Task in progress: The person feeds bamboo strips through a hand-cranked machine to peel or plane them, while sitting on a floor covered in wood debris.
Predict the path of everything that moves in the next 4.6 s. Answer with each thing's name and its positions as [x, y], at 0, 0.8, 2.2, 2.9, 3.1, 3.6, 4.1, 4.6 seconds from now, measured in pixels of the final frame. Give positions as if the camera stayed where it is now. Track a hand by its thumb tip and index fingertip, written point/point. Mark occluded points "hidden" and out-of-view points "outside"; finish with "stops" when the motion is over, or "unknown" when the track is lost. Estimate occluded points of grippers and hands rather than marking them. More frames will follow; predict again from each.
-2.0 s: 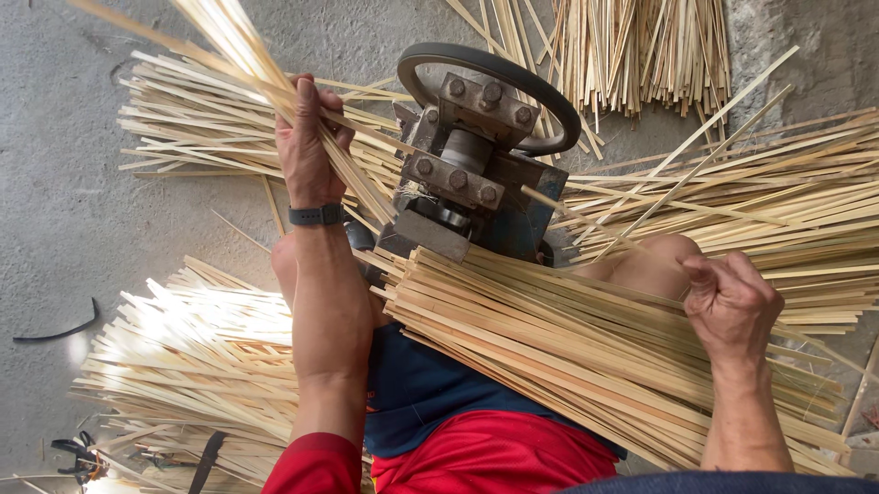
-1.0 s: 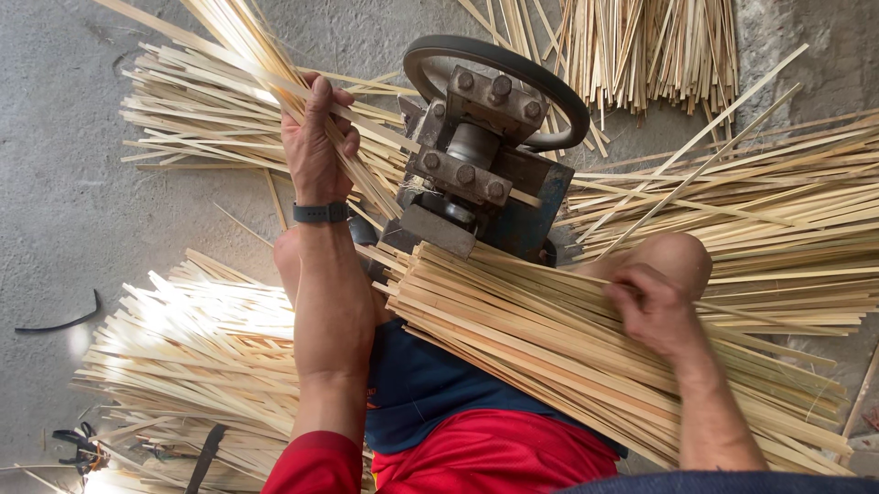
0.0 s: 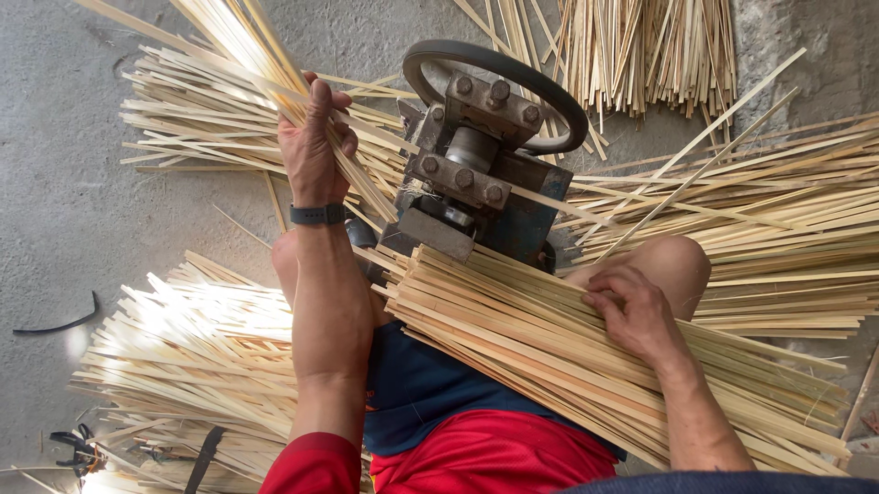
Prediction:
bundle of bamboo strips: [288, 96] [272, 100] [287, 95] [257, 86] [232, 90] [273, 88] [291, 89] [241, 87]
thin bamboo strip: hidden hidden [446, 163] [653, 294] [681, 287] hidden hidden hidden
thin bamboo strip: hidden hidden hidden [211, 64] [370, 130] [689, 264] hidden hidden
thin bamboo strip: hidden hidden hidden hidden hidden hidden [339, 98] [699, 263]
left hand: [313, 87]/[312, 74] [293, 96]/[295, 83] [313, 94]/[313, 85] [278, 83]/[295, 91] [261, 88]/[287, 106] [324, 103]/[311, 89] [319, 90]/[330, 90] [278, 90]/[292, 103]
right hand: [588, 293]/[591, 289] [634, 266]/[637, 249] [587, 291]/[589, 275] [643, 300]/[643, 299] [688, 292]/[688, 287] [649, 264]/[649, 249] [610, 289]/[612, 287] [700, 266]/[706, 262]

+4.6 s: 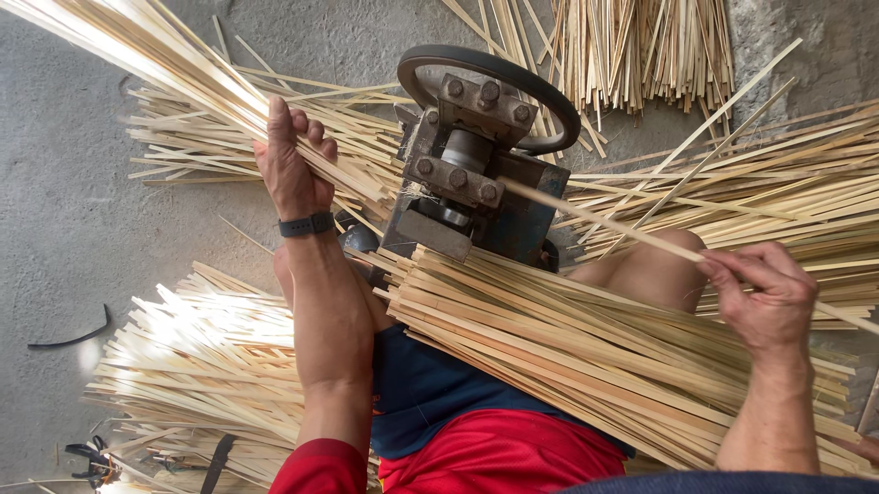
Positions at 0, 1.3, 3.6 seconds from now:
left hand: [271, 104]/[287, 116] [289, 99]/[298, 101] unknown
right hand: [701, 261]/[707, 256] [698, 262]/[704, 258] outside

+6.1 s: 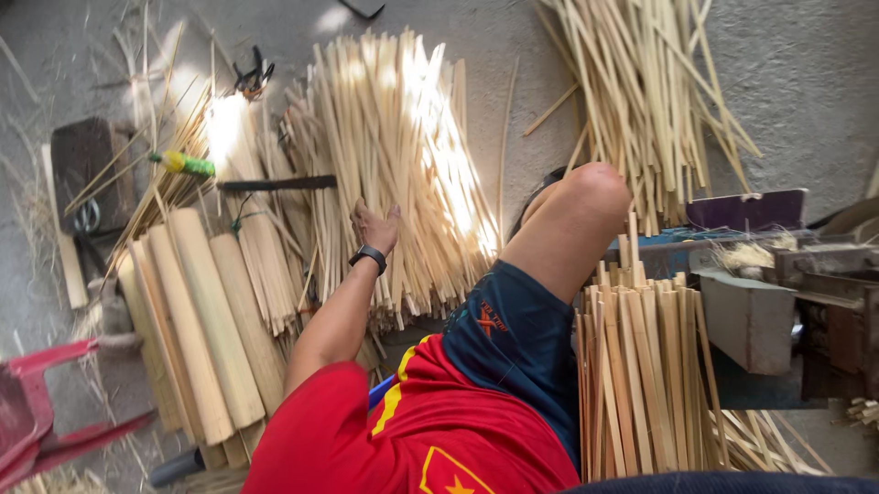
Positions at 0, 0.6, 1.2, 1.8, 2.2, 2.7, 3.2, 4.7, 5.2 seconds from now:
small bundle of bamboo strips: hidden hidden hidden [796, 107] [787, 136] [834, 118] [773, 90] [831, 151] [804, 117]
thin bamboo strip: hidden hidden hidden hidden hidden hidden hidden [823, 335] outside
left hand: [397, 206]/[357, 196] [694, 153]/[695, 125] [862, 170]/[866, 153] [823, 125]/[854, 122] [832, 143]/[821, 148] [831, 129]/[853, 147] [784, 92]/[813, 96] [858, 157]/[840, 174] [810, 111]/[819, 134]
right hand: [778, 430]/[783, 433] outside outside outside outside outside outside outside outside

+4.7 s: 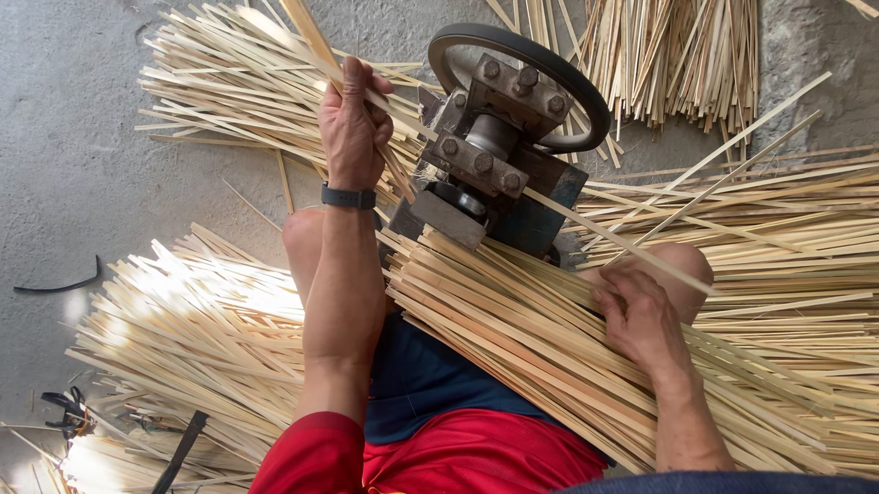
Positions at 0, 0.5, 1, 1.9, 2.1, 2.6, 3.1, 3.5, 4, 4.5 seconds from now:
small bundle of bamboo strips: [338, 77] [302, 74] [329, 91] [278, 77] [323, 94] [327, 83] [262, 85] [323, 82] [320, 78] [260, 81]
thin bamboo strip: [481, 167] [700, 301] hidden hidden hidden hidden hidden hidden hidden hidden
thin bamboo strip: hidden hidden hidden hidden hidden [329, 83] [711, 300] hidden hidden hidden
thin bamboo strip: hidden hidden hidden hidden hidden hidden hidden hidden [309, 69] [718, 305]
left hand: [348, 68]/[368, 79] [295, 70]/[329, 71] [327, 75]/[350, 82] [273, 79]/[302, 67] [327, 80]/[342, 64] [334, 76]/[359, 85] [268, 83]/[301, 82] [345, 83]/[365, 91] [325, 77]/[352, 86] [269, 83]/[301, 74]
right hand: [597, 294]/[600, 286] [706, 310]/[708, 306] [640, 288]/[645, 274] [698, 288]/[701, 284] [653, 282]/[660, 265] [615, 320]/[616, 312] [726, 301]/[728, 305] [626, 281]/[632, 268] [615, 326]/[613, 324] [726, 310]/[728, 311]

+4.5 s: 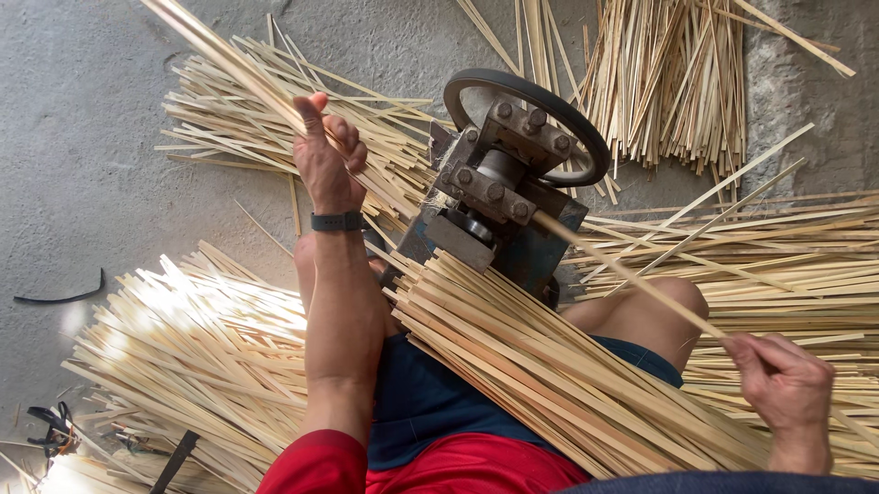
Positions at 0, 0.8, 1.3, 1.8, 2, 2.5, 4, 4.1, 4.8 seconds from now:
small bundle of bamboo strips: [284, 106] [341, 110] [285, 107] [343, 109] [342, 106] [300, 103] [293, 98] [297, 100] [338, 109]
thin bamboo strip: hidden [334, 91] [692, 315] hidden hidden hidden hidden hidden hidden
thin bamboo strip: hidden hidden hidden hidden [378, 125] [684, 343] hidden hidden hidden
left hand: [293, 108]/[322, 101] [354, 103]/[375, 109] [293, 109]/[326, 112] [367, 107]/[382, 117] [362, 106]/[379, 119] [318, 106]/[343, 110] [317, 107]/[339, 108] [318, 105]/[338, 107] [373, 119]/[371, 111]
right hand: [722, 337]/[724, 339] [615, 350]/[611, 347] [694, 317]/[698, 311] [613, 338]/[621, 318] [624, 354]/[625, 345] [690, 349]/[688, 346] [645, 346]/[649, 330] [642, 346]/[643, 335] [643, 300]/[650, 286]

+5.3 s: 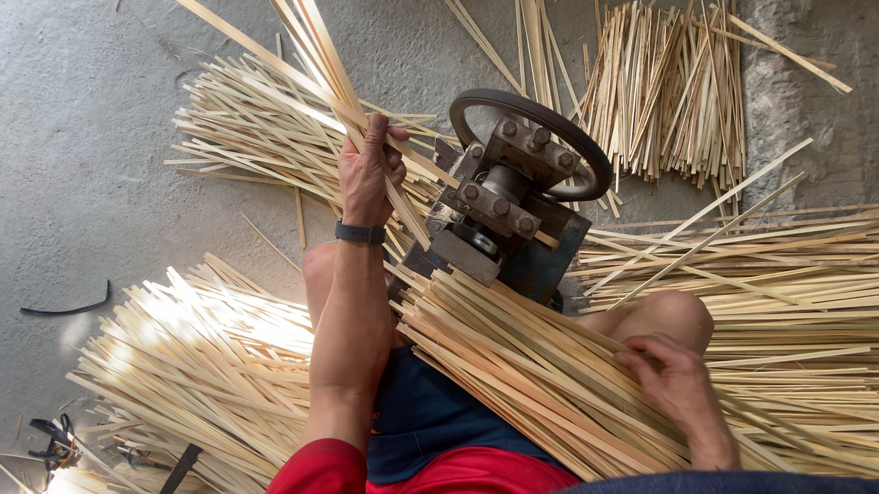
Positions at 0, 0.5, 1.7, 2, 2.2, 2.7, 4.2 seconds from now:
small bundle of bamboo strips: [350, 117] [291, 108] [301, 112] [336, 117] [349, 121] [331, 112] [349, 116]
thin bamboo strip: [364, 121] [696, 338] hidden hidden hidden hidden hidden
left hand: [373, 119]/[386, 131] [323, 118]/[346, 125] [333, 121]/[351, 128] [367, 125]/[370, 119] [376, 124]/[384, 124] [357, 121]/[377, 133] [370, 122]/[380, 129]
right hand: [624, 361]/[624, 352] [679, 329]/[682, 321] [698, 333]/[701, 326] [617, 327]/[620, 310] [597, 360]/[600, 347] [617, 379]/[622, 363] [647, 363]/[642, 358]

